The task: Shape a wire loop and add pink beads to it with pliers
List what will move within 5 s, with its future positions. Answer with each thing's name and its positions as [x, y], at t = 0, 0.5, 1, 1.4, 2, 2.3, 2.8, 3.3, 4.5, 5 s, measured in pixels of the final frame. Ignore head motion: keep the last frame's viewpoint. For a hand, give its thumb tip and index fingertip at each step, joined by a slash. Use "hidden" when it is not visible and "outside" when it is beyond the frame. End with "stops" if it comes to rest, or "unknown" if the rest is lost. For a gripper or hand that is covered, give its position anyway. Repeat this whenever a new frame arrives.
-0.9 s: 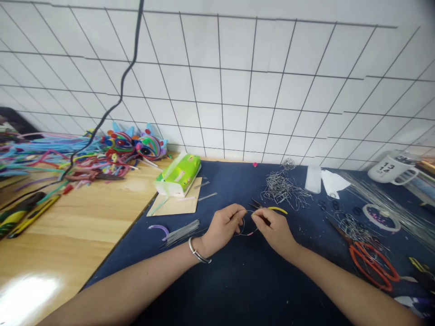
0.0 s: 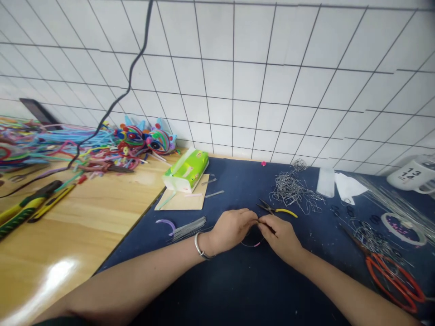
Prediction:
wire loop with pink beads: [251, 235] [251, 236] [252, 241] [252, 241] [253, 242] [254, 233] [256, 232] [257, 229] [256, 235] [254, 223]
left hand: [255, 221]/[260, 223] [254, 222]/[256, 224] [253, 225]/[256, 226] [253, 228]/[252, 229] [254, 232]/[250, 232] [254, 222]/[256, 224] [257, 218]/[257, 224] [256, 214]/[259, 220] [258, 222]/[258, 227] [251, 209]/[251, 213]
right hand: [262, 225]/[258, 228] [261, 225]/[257, 228] [263, 228]/[262, 234] [262, 228]/[258, 232] [263, 229]/[260, 234] [264, 225]/[259, 227] [266, 223]/[261, 225] [268, 219]/[263, 220] [265, 224]/[261, 226] [268, 216]/[264, 214]

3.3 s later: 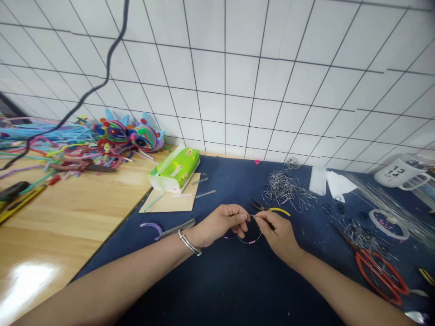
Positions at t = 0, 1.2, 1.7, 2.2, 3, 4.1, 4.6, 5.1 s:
wire loop with pink beads: [249, 230] [248, 237] [246, 224] [232, 210] [238, 219] [233, 229] [244, 232] [245, 237]
wire loop with pink beads: hidden hidden [233, 228] [233, 228] [233, 228] [232, 232] [243, 232] [245, 237]
left hand: [248, 215]/[251, 221] [250, 223]/[251, 228] [243, 209]/[243, 214] [228, 199]/[232, 193] [233, 205]/[233, 205] [232, 218]/[228, 218] [239, 222]/[239, 229] [238, 228]/[238, 235]
right hand: [260, 220]/[255, 221] [258, 225]/[253, 227] [261, 216]/[256, 214] [257, 223]/[250, 221] [251, 219]/[247, 227] [244, 226]/[248, 225] [248, 224]/[248, 228] [256, 231]/[250, 237]

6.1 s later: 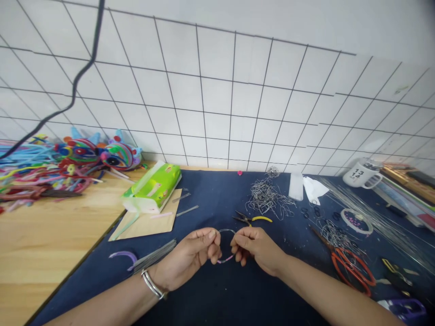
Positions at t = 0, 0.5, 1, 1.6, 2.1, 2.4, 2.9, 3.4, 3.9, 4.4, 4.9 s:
wire loop with pink beads: [226, 246] [226, 258] [227, 246] [223, 250] [224, 248] [225, 249] [225, 252] [222, 254] [221, 254] [217, 251] [218, 250]
wire loop with pink beads: [226, 246] [226, 258] [227, 248] [223, 250] [224, 248] [225, 249] [225, 252] [222, 254] [221, 255] [217, 251] [218, 250]
left hand: [217, 233]/[219, 246] [223, 238]/[222, 254] [218, 235]/[219, 249] [215, 234]/[219, 244] [216, 238]/[219, 243] [219, 241]/[224, 240] [217, 243]/[224, 239] [217, 244]/[220, 242] [215, 246]/[216, 243] [213, 238]/[217, 230] [205, 263]/[218, 263]
right hand: [236, 237]/[233, 246] [233, 246]/[230, 253] [236, 236]/[233, 244] [234, 238]/[231, 247] [234, 239]/[232, 247] [232, 242]/[229, 241] [234, 240]/[229, 239] [233, 243]/[231, 245] [235, 243]/[232, 247] [231, 239]/[234, 243] [237, 252]/[226, 255]

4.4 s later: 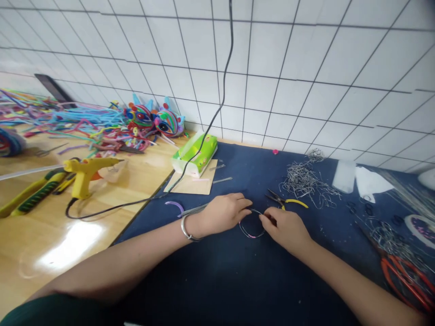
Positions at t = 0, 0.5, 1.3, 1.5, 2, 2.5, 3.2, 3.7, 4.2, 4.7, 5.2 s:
wire loop with pink beads: [251, 224] [254, 217] [254, 216] [252, 217] [247, 214] [245, 212] [249, 210] [250, 212] [253, 213] [265, 216] [267, 224]
wire loop with pink beads: [251, 224] [254, 217] [254, 216] [252, 217] [247, 214] [245, 212] [249, 210] [250, 212] [253, 213] [265, 216] [267, 224]
left hand: [250, 211]/[253, 204] [242, 231]/[253, 234] [238, 228]/[246, 235] [236, 228]/[247, 234] [238, 229]/[249, 231] [237, 228]/[246, 232] [235, 226]/[247, 231] [237, 226]/[245, 233] [238, 226]/[245, 233] [245, 216]/[253, 215] [243, 221]/[250, 221]
right hand: [266, 216]/[268, 221] [271, 229]/[260, 229] [275, 229]/[262, 233] [274, 230]/[262, 232] [268, 216]/[261, 214] [260, 210]/[258, 213] [262, 211]/[259, 213] [262, 214]/[260, 215] stops

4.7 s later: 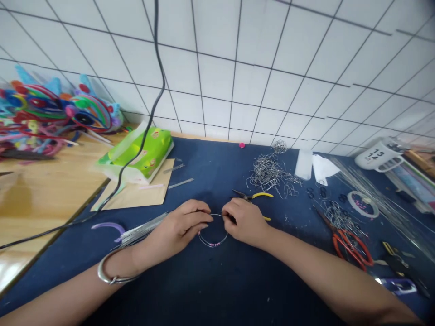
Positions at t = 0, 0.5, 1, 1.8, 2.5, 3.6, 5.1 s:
wire loop with pink beads: [213, 230] [215, 234] [217, 237] [220, 247] stops
wire loop with pink beads: [213, 230] [215, 234] [217, 237] [220, 247] stops
tangled pile of bent silver wire pieces: [271, 173] [271, 173] [271, 173] [267, 171] [256, 166] [230, 171] [227, 179]
left hand: [205, 223]/[215, 220] [203, 229]/[213, 227] [203, 230]/[213, 228] [203, 235]/[215, 233] [204, 261]/[216, 259] [204, 258]/[219, 256] [202, 244]/[216, 240]
right hand: [229, 216]/[227, 217] [229, 217]/[227, 218] [223, 221]/[226, 218] [261, 180]/[270, 162] [258, 175]/[260, 166] [284, 188]/[288, 170] [248, 184]/[242, 172]

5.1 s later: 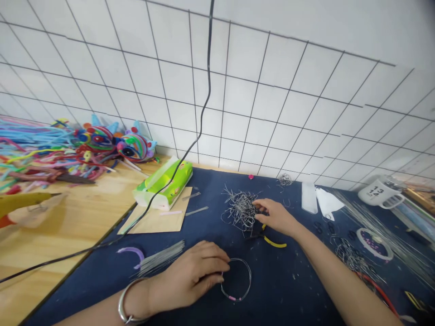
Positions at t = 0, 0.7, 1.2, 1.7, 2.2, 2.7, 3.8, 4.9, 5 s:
tangled pile of bent silver wire pieces: [242, 210] [248, 210] [247, 210] [249, 212] [259, 203] [286, 189] [263, 205] [256, 192] [255, 194]
left hand: [221, 275]/[233, 272] [238, 214]/[242, 213] [235, 213]/[239, 214] [235, 211]/[241, 213] [237, 212]/[243, 204] [241, 224]/[247, 218] [250, 209]/[258, 191] [241, 173]/[239, 172] [241, 173]/[239, 172]
right hand: [258, 216]/[253, 204] [257, 212]/[254, 214] [272, 205]/[270, 206] [265, 208]/[262, 197] [268, 203]/[269, 198] [305, 181]/[304, 182] [275, 216]/[275, 197] [276, 247]/[264, 225] [278, 249]/[267, 226]

